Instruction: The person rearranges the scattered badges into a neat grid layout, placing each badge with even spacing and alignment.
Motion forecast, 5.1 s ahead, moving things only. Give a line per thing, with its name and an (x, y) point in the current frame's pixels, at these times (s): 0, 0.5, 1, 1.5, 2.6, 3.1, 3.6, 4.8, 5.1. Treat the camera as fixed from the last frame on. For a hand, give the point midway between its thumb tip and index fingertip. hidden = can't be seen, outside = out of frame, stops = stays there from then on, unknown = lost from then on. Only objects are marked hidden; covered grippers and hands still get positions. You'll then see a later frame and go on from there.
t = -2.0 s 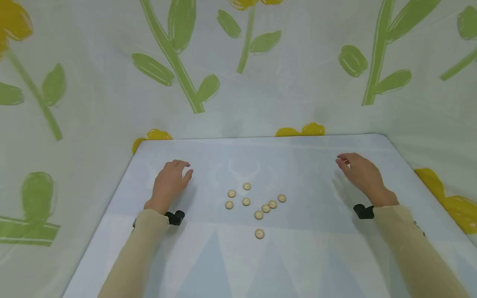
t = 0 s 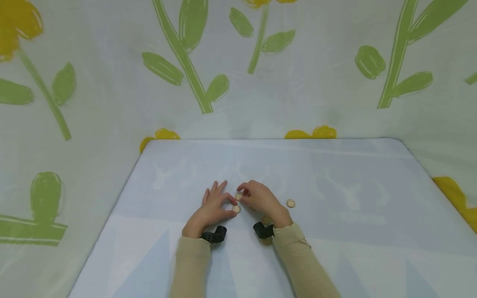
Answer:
right hand: (238, 197) (238, 197) (238, 198) (239, 195) (239, 193) (239, 193) (238, 192) (238, 192) (240, 187)

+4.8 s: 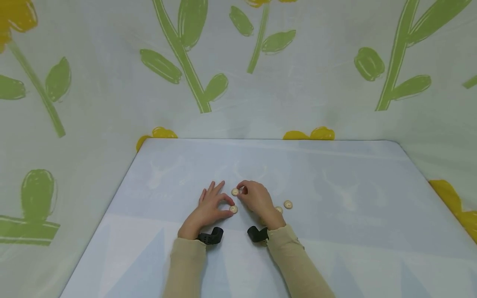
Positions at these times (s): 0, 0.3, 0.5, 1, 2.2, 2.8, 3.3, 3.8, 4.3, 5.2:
right hand: (236, 192) (237, 188) (240, 185) (253, 183) (252, 189) (250, 191) (251, 188) (251, 188) (254, 186) (245, 182)

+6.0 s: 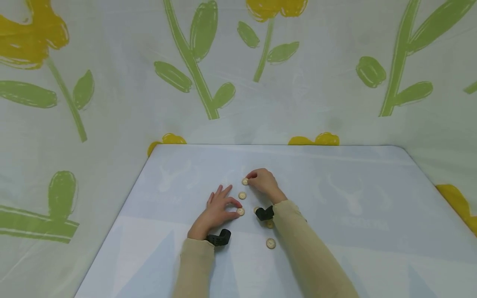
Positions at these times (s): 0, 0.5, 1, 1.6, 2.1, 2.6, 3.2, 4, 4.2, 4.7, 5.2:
right hand: (246, 181) (246, 179) (244, 181) (244, 181) (243, 182) (243, 182) (246, 178) (255, 191) (258, 196) (260, 203) (256, 209)

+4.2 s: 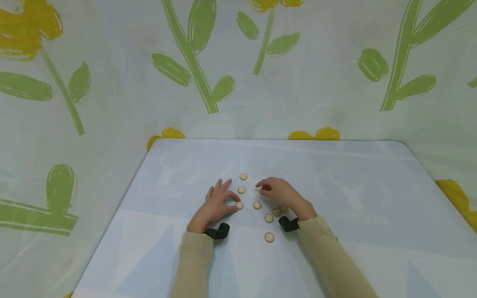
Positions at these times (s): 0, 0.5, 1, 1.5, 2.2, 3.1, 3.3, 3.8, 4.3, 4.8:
round cream badge: (257, 204) (257, 204) (256, 205) (257, 205) (257, 206) (260, 209) (260, 208) (260, 206) (263, 199) (265, 191)
right hand: (257, 191) (259, 198) (255, 204) (255, 207) (254, 209) (258, 211) (257, 211) (258, 208) (262, 200) (264, 193)

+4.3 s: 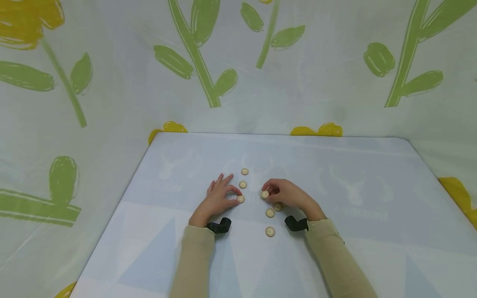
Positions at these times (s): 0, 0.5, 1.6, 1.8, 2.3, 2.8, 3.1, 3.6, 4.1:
round cream badge: (265, 195) (267, 187) (261, 174) (259, 173) stops
right hand: (263, 196) (266, 188) (260, 175) stops

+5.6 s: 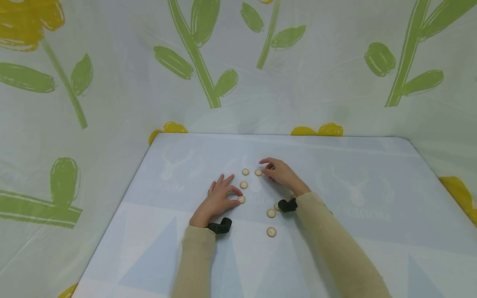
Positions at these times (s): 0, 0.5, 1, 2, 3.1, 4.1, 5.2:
round cream badge: hidden (295, 198) (295, 198) (295, 198) (295, 198) (293, 196) (279, 192)
right hand: (259, 168) (265, 168) (276, 178) (290, 193) (293, 200) (292, 198) (278, 194)

